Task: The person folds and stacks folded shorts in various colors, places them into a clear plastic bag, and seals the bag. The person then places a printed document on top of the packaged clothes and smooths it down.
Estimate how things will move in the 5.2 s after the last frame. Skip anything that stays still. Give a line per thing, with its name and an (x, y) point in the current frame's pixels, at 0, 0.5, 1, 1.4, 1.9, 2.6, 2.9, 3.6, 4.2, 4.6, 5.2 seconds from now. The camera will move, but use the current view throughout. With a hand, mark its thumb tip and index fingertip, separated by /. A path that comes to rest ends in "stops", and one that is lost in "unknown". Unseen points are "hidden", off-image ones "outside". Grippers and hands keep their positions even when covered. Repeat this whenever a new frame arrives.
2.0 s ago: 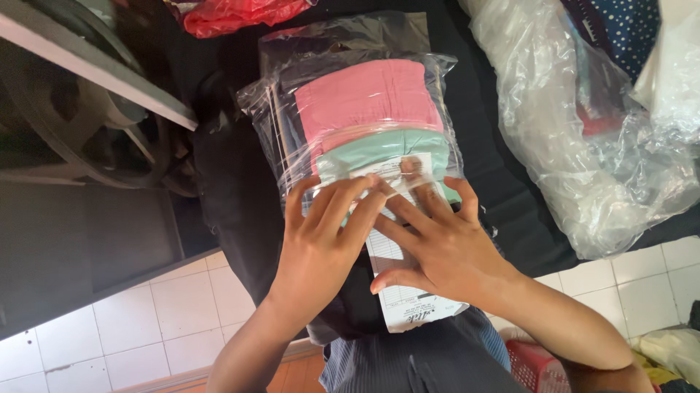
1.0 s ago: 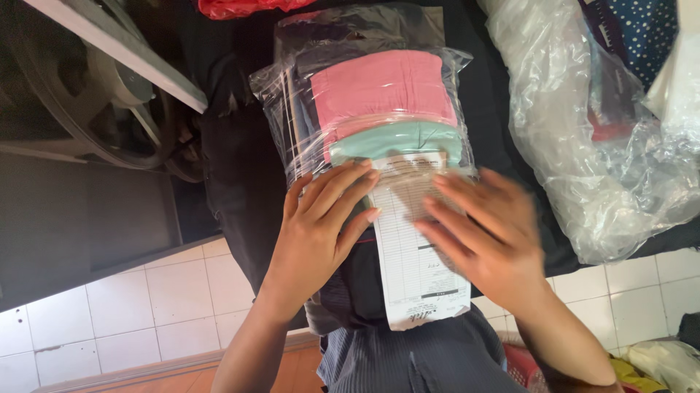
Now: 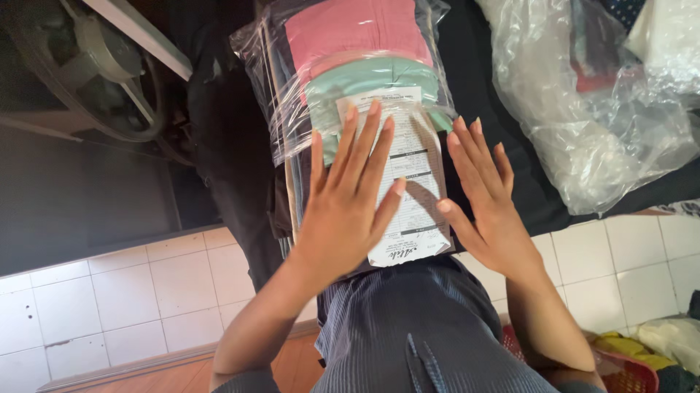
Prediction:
clear plastic packaging bag: (345, 55) (345, 55) (343, 52) (345, 47) (344, 47) (348, 46) (349, 49) (349, 44) (341, 36) (347, 35) (341, 33)
stack of folded shorts: (364, 120) (364, 120) (364, 120) (364, 120) (364, 120) (364, 120) (364, 120) (364, 120) (377, 138) (383, 139) (377, 135)
left hand: (399, 187)/(384, 129) (413, 193)/(374, 136) (404, 191)/(371, 132) (341, 132)/(340, 109) (348, 120)/(342, 111) (403, 102)/(403, 84) (383, 94)/(389, 84) (312, 106)/(311, 62) (328, 78)/(322, 58) (336, 86)/(323, 59) (347, 77)/(326, 43)
right hand: (440, 201)/(453, 138) (459, 171)/(456, 136) (438, 109)/(431, 89) (437, 114)/(435, 99) (446, 78)/(444, 73) (433, 94)/(430, 78) (430, 103)/(428, 89) (456, 66)/(440, 31) (438, 62)/(414, 7) (411, 71)/(408, 12) (394, 170)/(371, 103)

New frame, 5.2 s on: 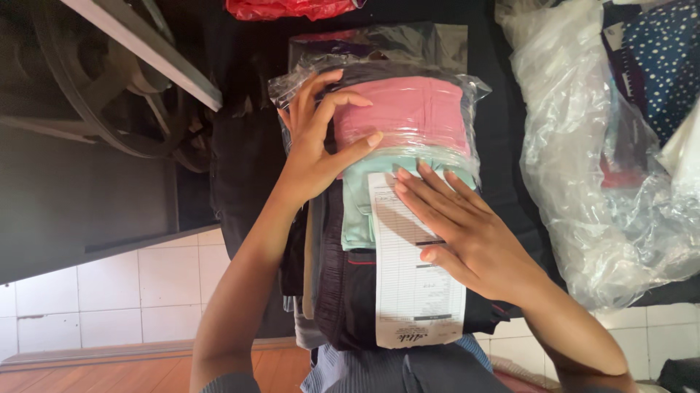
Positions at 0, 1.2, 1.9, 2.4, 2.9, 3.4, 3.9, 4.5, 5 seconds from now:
white printed paper slip: (419, 258) (417, 243) stops
left hand: (380, 142)/(366, 106) (408, 220)/(394, 176) (422, 227)/(404, 177) (419, 228)/(406, 179) (419, 228)/(407, 180) (424, 228)/(412, 178) (452, 219)/(423, 161) (448, 218)/(422, 163) (445, 221)/(423, 160)
right hand: (417, 255)/(405, 184) (410, 239)/(408, 170) (422, 215)/(424, 174) (417, 218)/(424, 177) (418, 217)/(424, 180) (442, 202)/(438, 172) (451, 166)/(452, 150) (465, 167)/(458, 154) (442, 169)/(442, 147)

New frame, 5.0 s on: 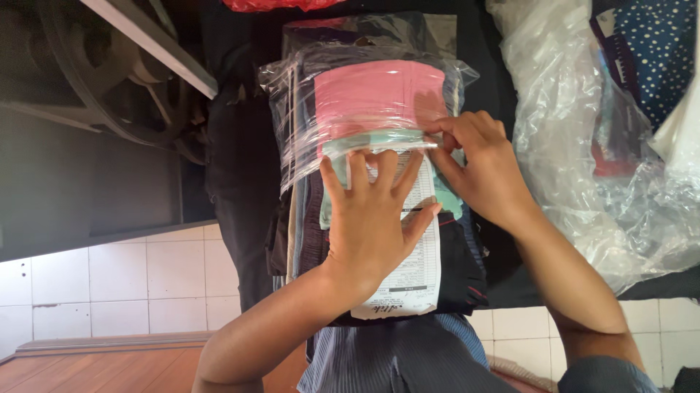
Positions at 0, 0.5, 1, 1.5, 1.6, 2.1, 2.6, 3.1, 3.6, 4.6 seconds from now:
clear plastic packaging bag: (370, 93) (369, 93) (368, 91) (359, 99) (359, 100) (362, 103) (374, 111) (372, 112) (378, 123) (380, 118)
left hand: (435, 205)/(413, 143) (433, 204)/(403, 154) (424, 223)/(378, 168) (411, 225)/(371, 183) (412, 225)/(365, 186) (388, 229)/(354, 190) (348, 204)/(351, 188) (338, 198)/(341, 188) (358, 223)/(356, 208) (375, 231)/(381, 216)
right hand: (434, 153)/(434, 131) (439, 166)/(440, 156) (422, 167)/(422, 150) (388, 182)/(380, 171) (393, 190)/(383, 175) (428, 197)/(418, 170) (459, 191)/(458, 180) (470, 200)/(464, 197) (471, 216)/(467, 206) (469, 233)/(465, 228)

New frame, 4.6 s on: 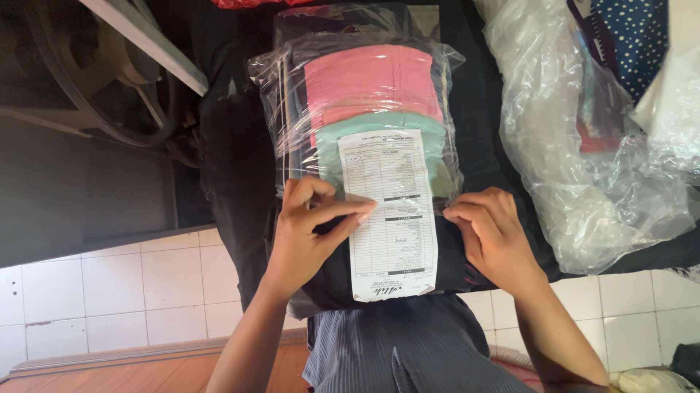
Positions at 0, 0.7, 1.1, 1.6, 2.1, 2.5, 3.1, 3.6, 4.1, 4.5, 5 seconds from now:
clear plastic packaging bag: (361, 109) (362, 110) (365, 116) (367, 122) (363, 117) (366, 118) (365, 130) (368, 131) (366, 130) (370, 148) (370, 140)
stack of folded shorts: (373, 169) (375, 177) (380, 187) (380, 185) (378, 182) (380, 179) (375, 190) (377, 190) (379, 186) (382, 199) (383, 193)
left hand: (363, 219)/(368, 203) (347, 191)/(289, 129) (317, 199)/(264, 158) (329, 209)/(277, 158) (331, 172)/(271, 130) (338, 194)/(272, 141) (331, 200)/(276, 152) (308, 156)/(271, 125) (289, 154)/(259, 124) (311, 189)/(276, 156) (309, 149)/(269, 120)
right hand: (457, 218)/(452, 212) (440, 183)/(464, 127) (477, 171)/(484, 138) (448, 181)/(465, 142) (441, 162)/(459, 123) (460, 185)/(469, 146) (447, 197)/(456, 156) (447, 154)/(454, 122) (471, 146)/(483, 113) (455, 185)/(463, 151) (456, 139)/(456, 113)

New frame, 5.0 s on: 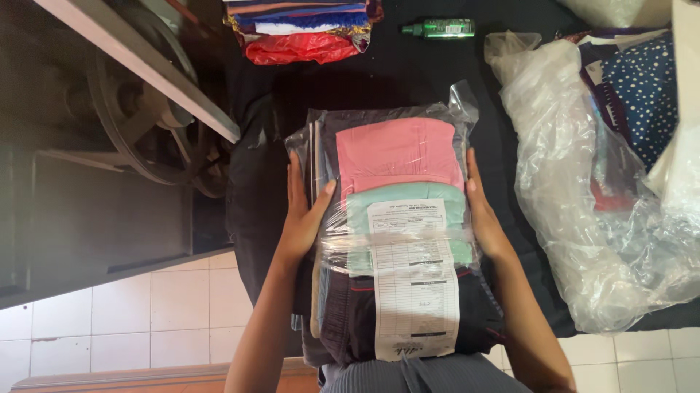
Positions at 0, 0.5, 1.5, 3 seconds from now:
clear plastic packaging bag: (388, 178) (388, 193) (379, 194) (381, 190)
stack of folded shorts: (399, 230) (400, 243) (390, 248) (390, 248)
left hand: (329, 185)/(292, 154) (327, 220)/(291, 188) (339, 279)/(347, 266) (342, 295)/(360, 279)
right hand: (473, 181)/(472, 153) (476, 224)/(469, 201) (469, 274)/(463, 258) (476, 302)/(461, 286)

